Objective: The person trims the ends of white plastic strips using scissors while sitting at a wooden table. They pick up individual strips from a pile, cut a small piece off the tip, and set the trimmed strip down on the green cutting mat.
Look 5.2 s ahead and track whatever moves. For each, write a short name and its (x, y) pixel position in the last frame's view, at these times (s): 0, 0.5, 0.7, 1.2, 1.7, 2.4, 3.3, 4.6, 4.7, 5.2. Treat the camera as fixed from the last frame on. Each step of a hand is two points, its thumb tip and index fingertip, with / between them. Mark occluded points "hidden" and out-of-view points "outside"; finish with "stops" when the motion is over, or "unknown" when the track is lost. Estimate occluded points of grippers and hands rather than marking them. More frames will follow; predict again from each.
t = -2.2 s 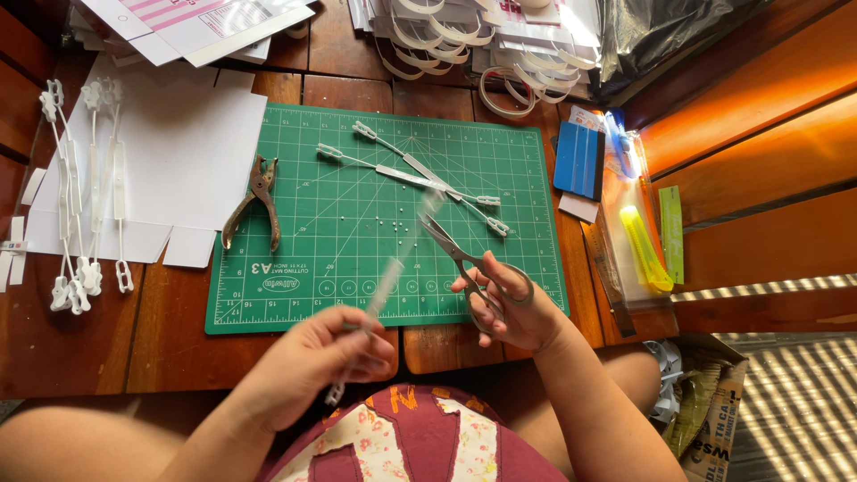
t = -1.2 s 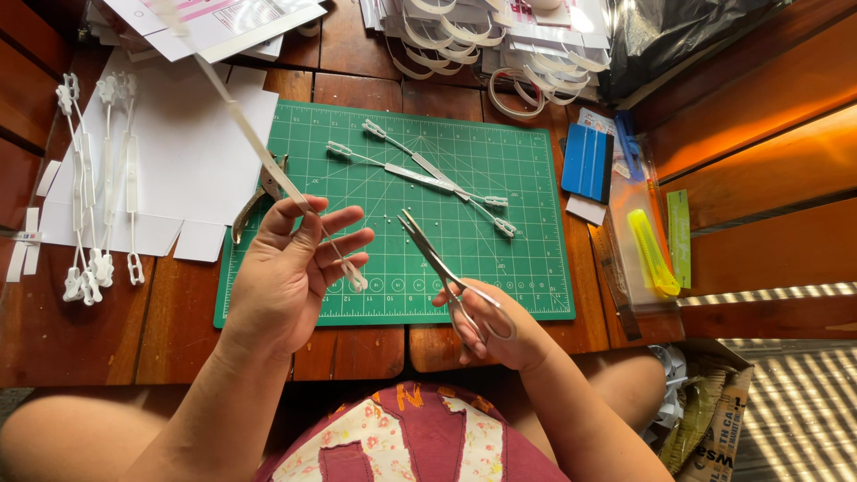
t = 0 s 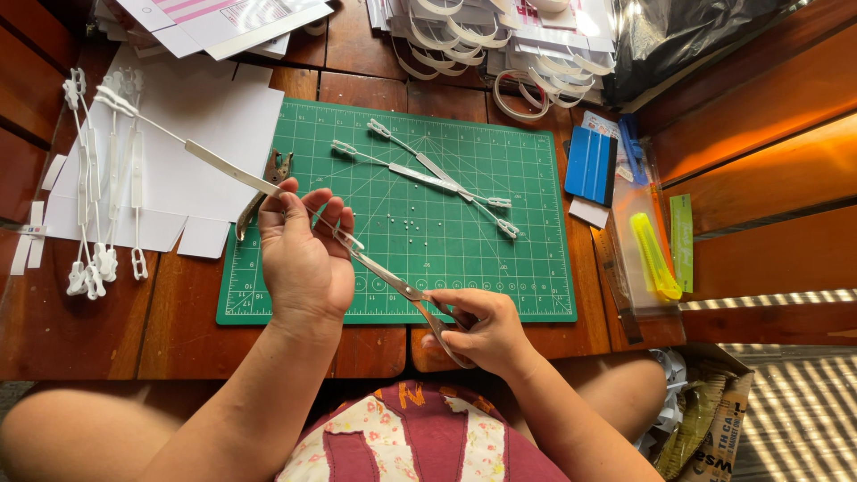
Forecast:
metal scissors: (412, 295) (421, 305) (417, 299) (417, 296) (411, 298) (404, 297) (447, 271) (544, 259) stops
white plastic strip with clip ends: (230, 169) (249, 150) (243, 141) (231, 139) (214, 150) (202, 174) (126, 77) (81, 188) stops
white plastic strip with clip ends: (422, 177) (422, 177) (422, 177) (422, 177) (422, 177) (422, 177) (422, 177) (420, 180) (421, 179) (389, 229)
left hand: (281, 195)/(290, 187) (289, 187)/(300, 176) (288, 184)/(300, 172) (285, 187)/(295, 173) (280, 200)/(288, 183) (289, 205)/(296, 199) (146, 151)/(157, 151) (491, 207)/(483, 198) (497, 212)/(490, 200) (514, 64)/(515, 20)
right hand: (430, 340)/(429, 298) (429, 351)/(428, 308) (427, 352)/(429, 303) (424, 347)/(431, 301) (417, 349)/(425, 305) (425, 340)/(412, 308) (473, 269)/(428, 300) (584, 276)/(525, 281) stops

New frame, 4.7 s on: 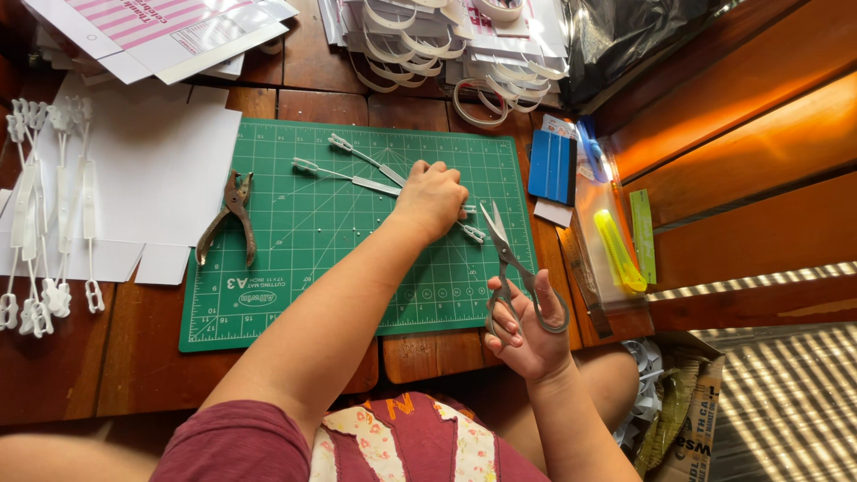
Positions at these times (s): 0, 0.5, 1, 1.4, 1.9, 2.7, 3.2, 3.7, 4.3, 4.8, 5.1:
metal scissors: (509, 258) (505, 257) (414, 267) (403, 263) (401, 265) (400, 274) (403, 273) (399, 270) (398, 272) (390, 262) (389, 264)
white plastic strip with clip ends: (383, 187) (349, 238) (288, 330) (298, 345) (304, 344) (307, 338) (310, 337) (313, 341) (317, 322) (318, 337) (317, 338)
left hand: (463, 215)/(456, 204) (451, 71)/(444, 29) (339, 228)/(334, 209) (344, 244)/(338, 224) (350, 243)/(344, 226) (342, 249)/(344, 235) (338, 249)/(341, 236) (325, 239)/(340, 228) (322, 230)/(328, 221) (326, 237)/(322, 224) (327, 240)/(324, 228)
right hand: (549, 274)/(491, 281) (541, 277)/(485, 285) (431, 310)/(432, 269) (426, 302)/(422, 260) (423, 301)/(417, 262) (425, 312)/(420, 272) (428, 313)/(423, 272) (424, 307)/(420, 270) (423, 311)/(419, 271) (414, 293)/(409, 259) (410, 292)/(406, 260)

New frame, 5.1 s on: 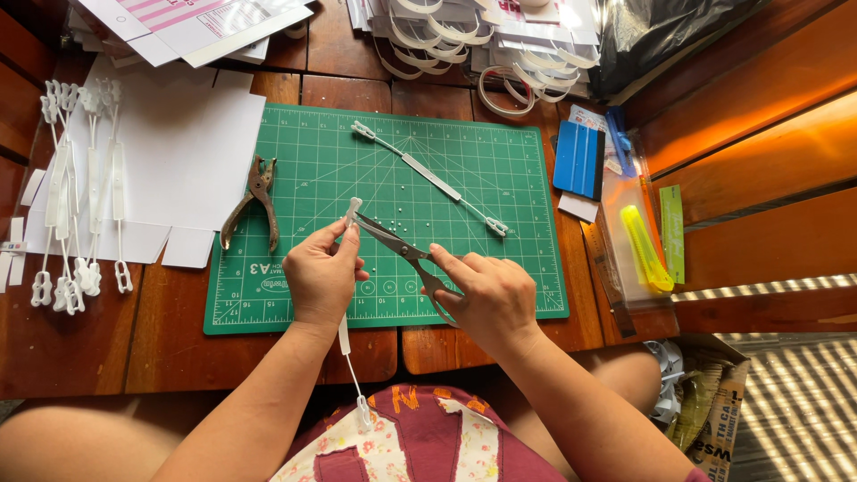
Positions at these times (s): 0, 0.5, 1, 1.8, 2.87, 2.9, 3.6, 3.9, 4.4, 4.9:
metal scissors: (412, 254) (406, 256) (422, 263) (425, 244) (425, 260) (425, 260) (426, 261) (424, 264) (422, 270) (446, 256)
white plastic strip with clip ends: (343, 327) (352, 323) (348, 297) (339, 186) (261, 143) (260, 142) (256, 143) (251, 147) (246, 148) (139, 91)
left hand: (351, 228)/(348, 216) (349, 227)/(346, 214) (332, 201)/(333, 192) (394, 245)/(401, 250) (338, 195)/(351, 208) (338, 196)/(350, 208) (337, 195)/(349, 205) (338, 194)/(351, 205) (334, 196)/(348, 204) (193, 184)/(201, 189)
right hand: (432, 284)/(430, 251) (428, 291)/(426, 254) (418, 275)/(415, 281) (404, 276)/(411, 246) (444, 286)/(448, 266) (444, 286)/(448, 266) (445, 285)/(449, 267) (442, 286)/(443, 268) (428, 309)/(434, 287) (466, 249)/(433, 282)

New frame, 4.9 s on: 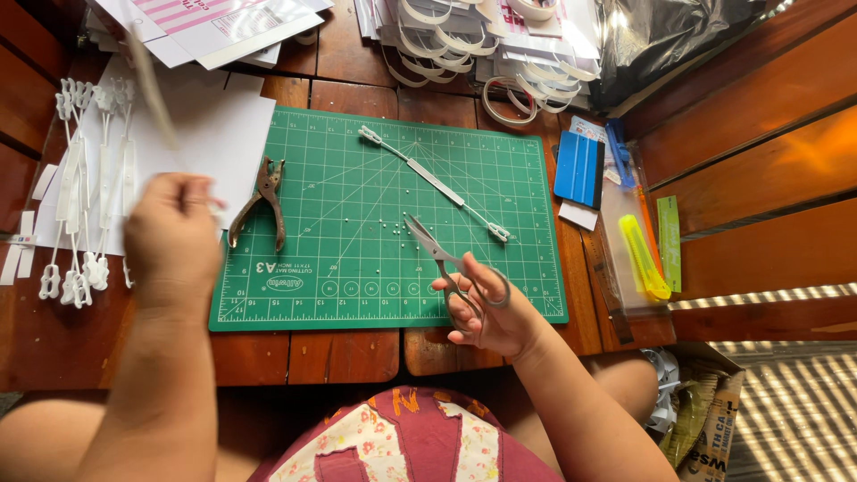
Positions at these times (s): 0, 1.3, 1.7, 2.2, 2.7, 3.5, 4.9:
metal scissors: (447, 261) (571, 237) (563, 239) (479, 260) (436, 260) (425, 254) (436, 264)
white plastic strip with clip ends: (154, 94) (132, 184) stops
white plastic strip with clip ends: (435, 182) (432, 181) (347, 148) (290, 335) (313, 328) (323, 329) (321, 235)
left hand: (202, 185)/(208, 190) (497, 225)/(498, 223) (489, 105)/(482, 94) (367, 211)/(358, 199) (365, 236)/(354, 223) (369, 238)/(368, 221) (266, 158)/(259, 152)
right hand: (467, 254)/(433, 286) (622, 261)/(549, 257) (613, 264)/(538, 260) (479, 302)/(473, 279) (454, 283)/(451, 256) (453, 275)/(438, 245) (396, 317)/(416, 277)

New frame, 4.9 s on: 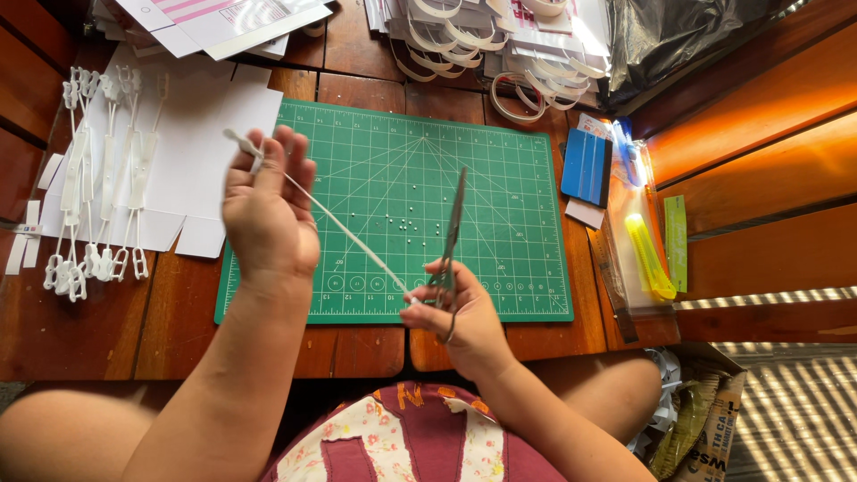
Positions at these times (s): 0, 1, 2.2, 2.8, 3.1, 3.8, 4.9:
metal scissors: (447, 257) (459, 267) (442, 265) (441, 273) (436, 278) (443, 280) (449, 269)
white plastic strip with clip ends: (337, 225) (253, 182) (279, 229) (276, 219) (258, 207) (283, 233) (212, 196)
left hand: (282, 147)/(274, 141) (363, 212)/(380, 211) (364, 215)/(382, 207) (364, 217)/(379, 213) (350, 215)/(365, 211) (362, 220)/(378, 219) (318, 203)/(334, 204)
right hand: (407, 310)/(426, 270) (461, 309)/(468, 274) (446, 300)/(455, 277) (438, 303)/(442, 294) (434, 316)/(446, 291) (444, 318)/(455, 292) (453, 279)/(439, 292)

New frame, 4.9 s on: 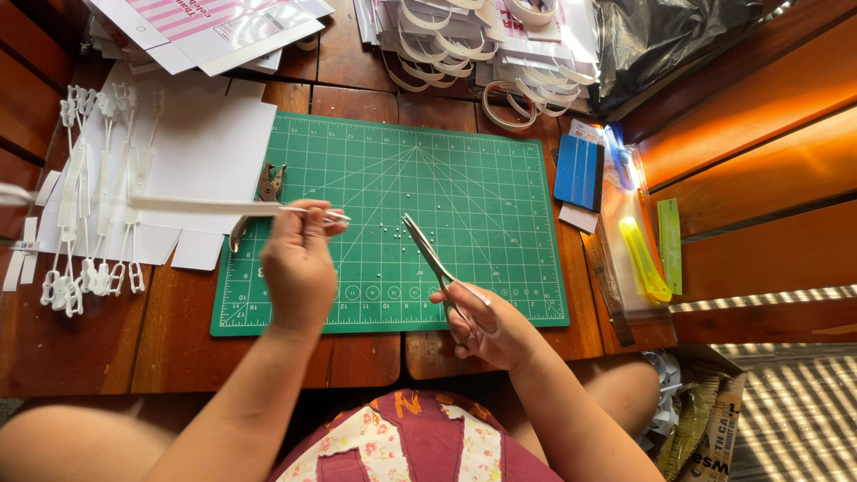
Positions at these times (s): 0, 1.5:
metal scissors: (442, 273) (514, 220)
white plastic strip with clip ends: (205, 206) (138, 190)
left hand: (311, 210)/(326, 212) (417, 259)/(361, 213)
right hand: (446, 284)/(433, 296) (505, 250)/(516, 229)

